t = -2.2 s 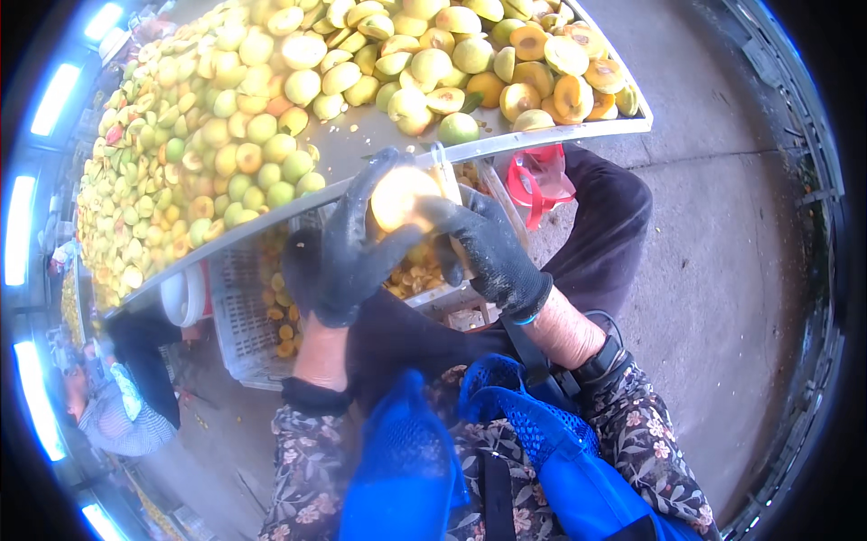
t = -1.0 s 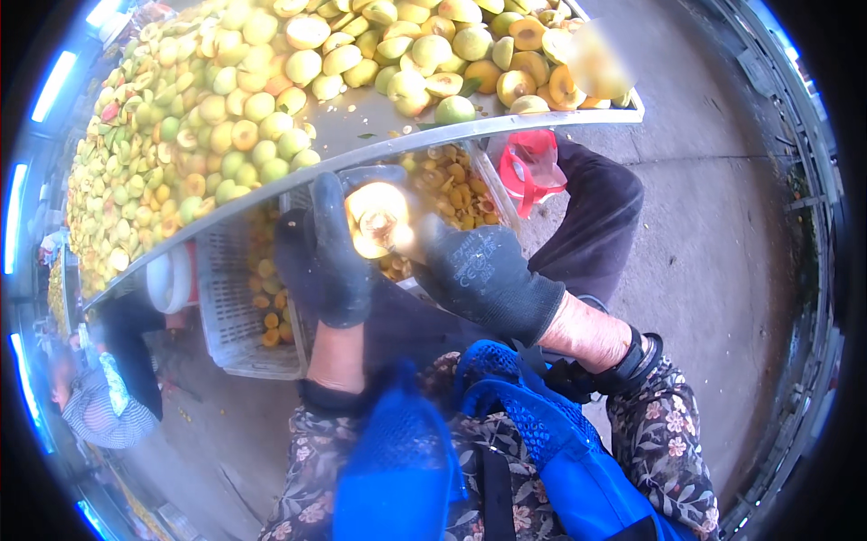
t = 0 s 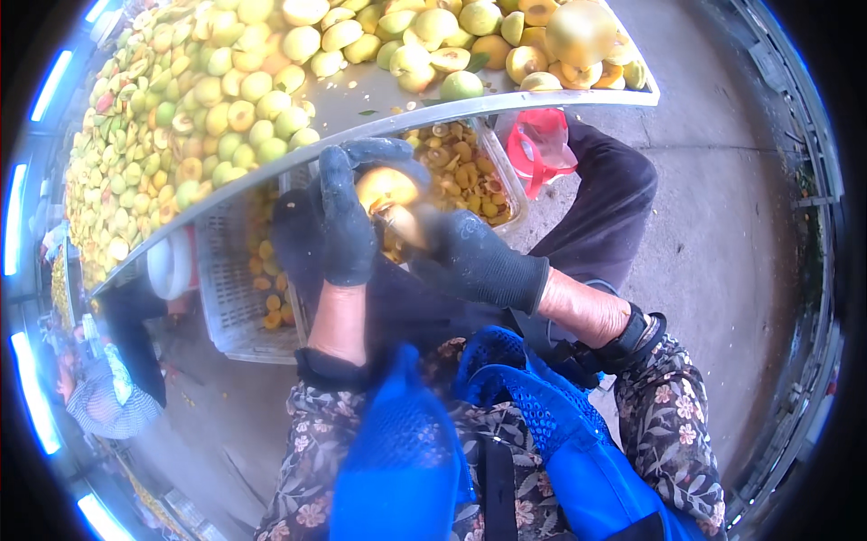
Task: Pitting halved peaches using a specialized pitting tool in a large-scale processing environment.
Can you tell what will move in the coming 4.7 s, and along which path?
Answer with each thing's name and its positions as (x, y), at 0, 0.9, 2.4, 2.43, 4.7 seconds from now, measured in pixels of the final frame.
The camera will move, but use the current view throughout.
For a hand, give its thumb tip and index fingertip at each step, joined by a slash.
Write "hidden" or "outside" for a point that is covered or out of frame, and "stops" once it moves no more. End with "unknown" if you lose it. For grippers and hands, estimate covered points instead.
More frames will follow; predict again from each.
wooden-handled pitting tool: (402, 223) (395, 194) (501, 194) (497, 193) (492, 217)
yellow peach half: (386, 193) (374, 176) (363, 207) (364, 207) hidden
left hand: (341, 154)/(377, 147) (378, 147)/(380, 145) (326, 190)/(356, 177) (327, 191)/(357, 179) (327, 16)/outside
right hand: (414, 255)/(403, 232) (421, 215)/(418, 203) (514, 205)/(511, 191) (510, 206)/(507, 195) (494, 234)/(505, 230)

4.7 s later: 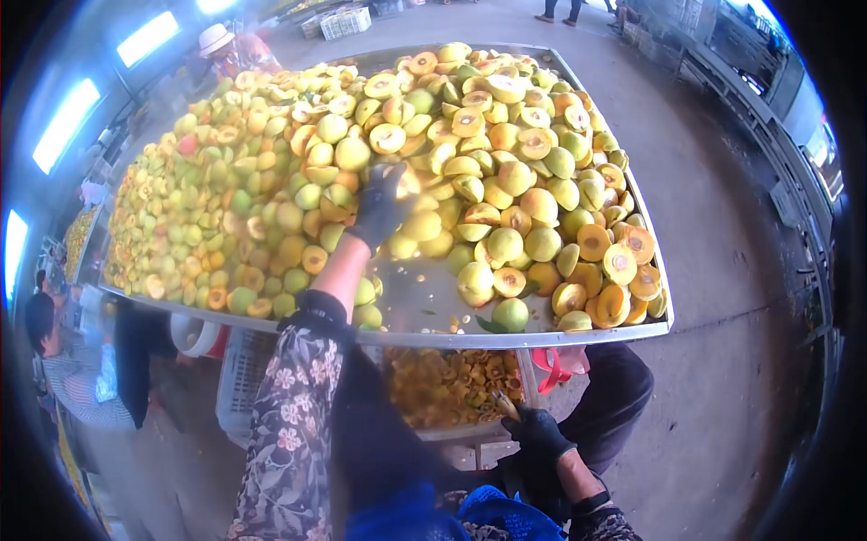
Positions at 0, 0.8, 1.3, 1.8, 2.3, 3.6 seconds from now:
wooden-handled pitting tool: (507, 406) (487, 351) (480, 375) (443, 408) (438, 409) (431, 423)
red-blushed peach half: (404, 183) (448, 364) (439, 364) (409, 378) (418, 392) (410, 391)
left hand: (415, 192)/(398, 163) (458, 393)/(463, 336) (448, 394)/(426, 343) (417, 394)/(372, 370) (418, 402)/(413, 376) (417, 392)/(416, 367)
right hand: (505, 421)/(514, 417) (469, 368)/(460, 359) (472, 385)/(458, 378) (455, 426)/(464, 421) (452, 435)/(460, 426) (438, 445)/(446, 428)

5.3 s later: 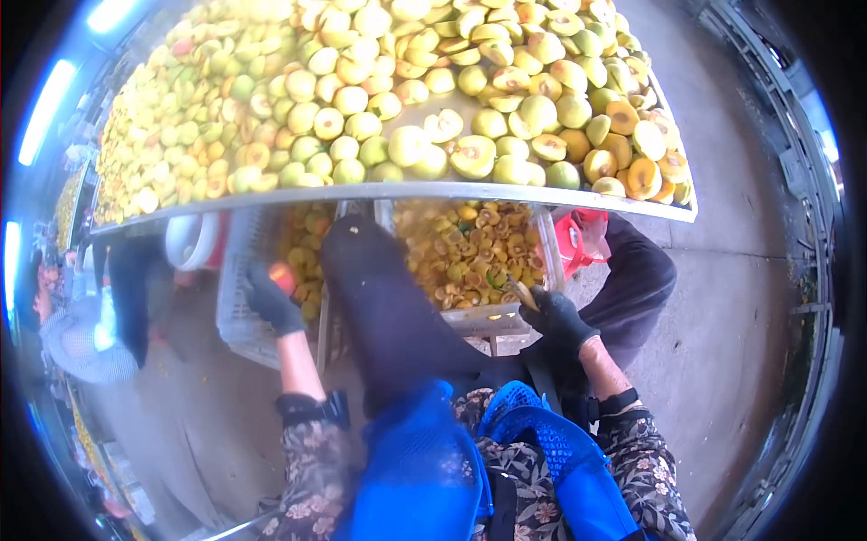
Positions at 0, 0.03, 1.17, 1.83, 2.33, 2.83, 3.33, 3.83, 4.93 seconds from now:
wooden-handled pitting tool: (524, 295) (524, 294) (550, 217) (506, 244) (471, 298) (470, 265) (446, 279) (465, 281) (469, 258)
red-blushed peach half: (280, 279) (282, 277) (271, 310) stops
large yellow peach half: (473, 156) (473, 156) (482, 224) (448, 250) (436, 223) (433, 244) (415, 243) (448, 245) (431, 207)
left hand: (259, 263)/(260, 257) (259, 256)/(259, 250) (480, 278)/(446, 189) (428, 253)/(428, 187) (417, 259)/(397, 196) (422, 235)/(431, 186) (449, 257)/(430, 199) (488, 246)/(494, 205) (435, 189)/(463, 171)
right hand: (520, 310)/(527, 300) (521, 309)/(528, 300) (530, 236)/(508, 209) (503, 270)/(492, 214) (461, 315)/(468, 271) (476, 300)/(482, 277) (450, 317)/(471, 289) (469, 321)/(482, 296) (473, 287)/(487, 259)

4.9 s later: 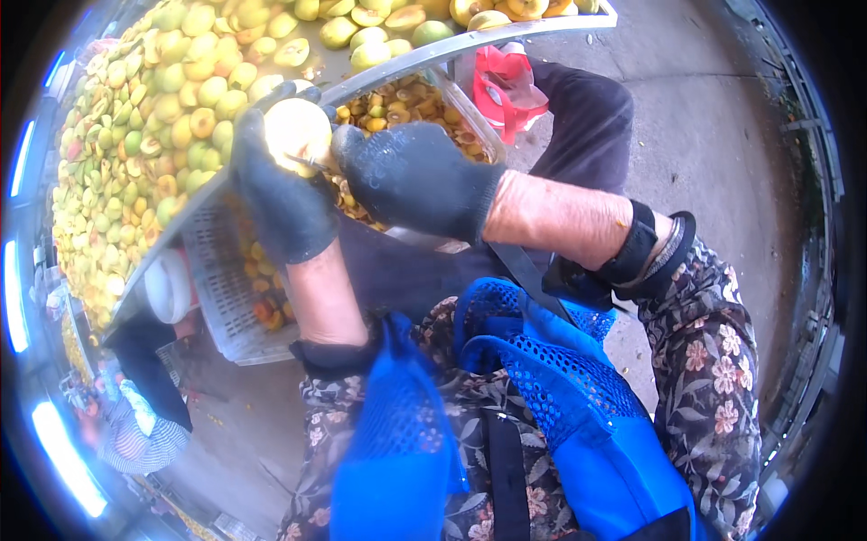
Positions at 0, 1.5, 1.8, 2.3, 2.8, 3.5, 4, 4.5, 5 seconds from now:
wooden-handled pitting tool: (329, 160) (368, 133) (420, 123) (503, 164) (494, 164) (383, 104) (452, 128) (526, 123) (521, 125)
large yellow peach half: (297, 135) (295, 166) (277, 198) (272, 205) hidden hidden hidden hidden hidden
pale yellow peach half: (267, 88) (267, 88) (267, 88) (267, 88) (267, 88) (305, 137) (333, 86) outside hidden
left hand: (257, 117)/(286, 86) (290, 149)/(282, 140) (293, 176)/(274, 173) (250, 202)/(260, 189) (248, 146)/(218, 137) (306, 150)/(259, 138) (317, 83)/(319, 65) outside outside
right hand: (353, 186)/(348, 150) (382, 156)/(381, 131) (433, 153)/(420, 116) (513, 185)/(517, 168) (501, 181)/(504, 162) (370, 132)/(378, 102) (449, 154)/(450, 128) (516, 139)/(520, 121) (512, 146)/(511, 124)

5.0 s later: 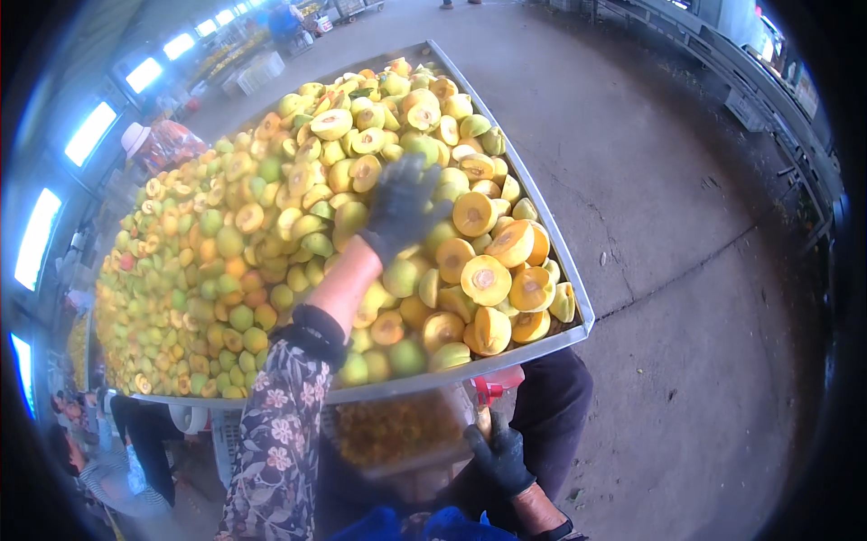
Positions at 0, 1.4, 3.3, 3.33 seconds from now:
wooden-handled pitting tool: (484, 419) (476, 419) (321, 461) (320, 461)
large yellow peach half: hidden (328, 309) (294, 448) (295, 448)
left hand: (442, 198)/(437, 169) (344, 318)/(323, 286) (287, 437)/(283, 415) (288, 437)/(285, 416)
right hand: (470, 438)/(475, 418) (465, 433)/(476, 412) (330, 478)/(324, 463) (330, 477)/(325, 464)

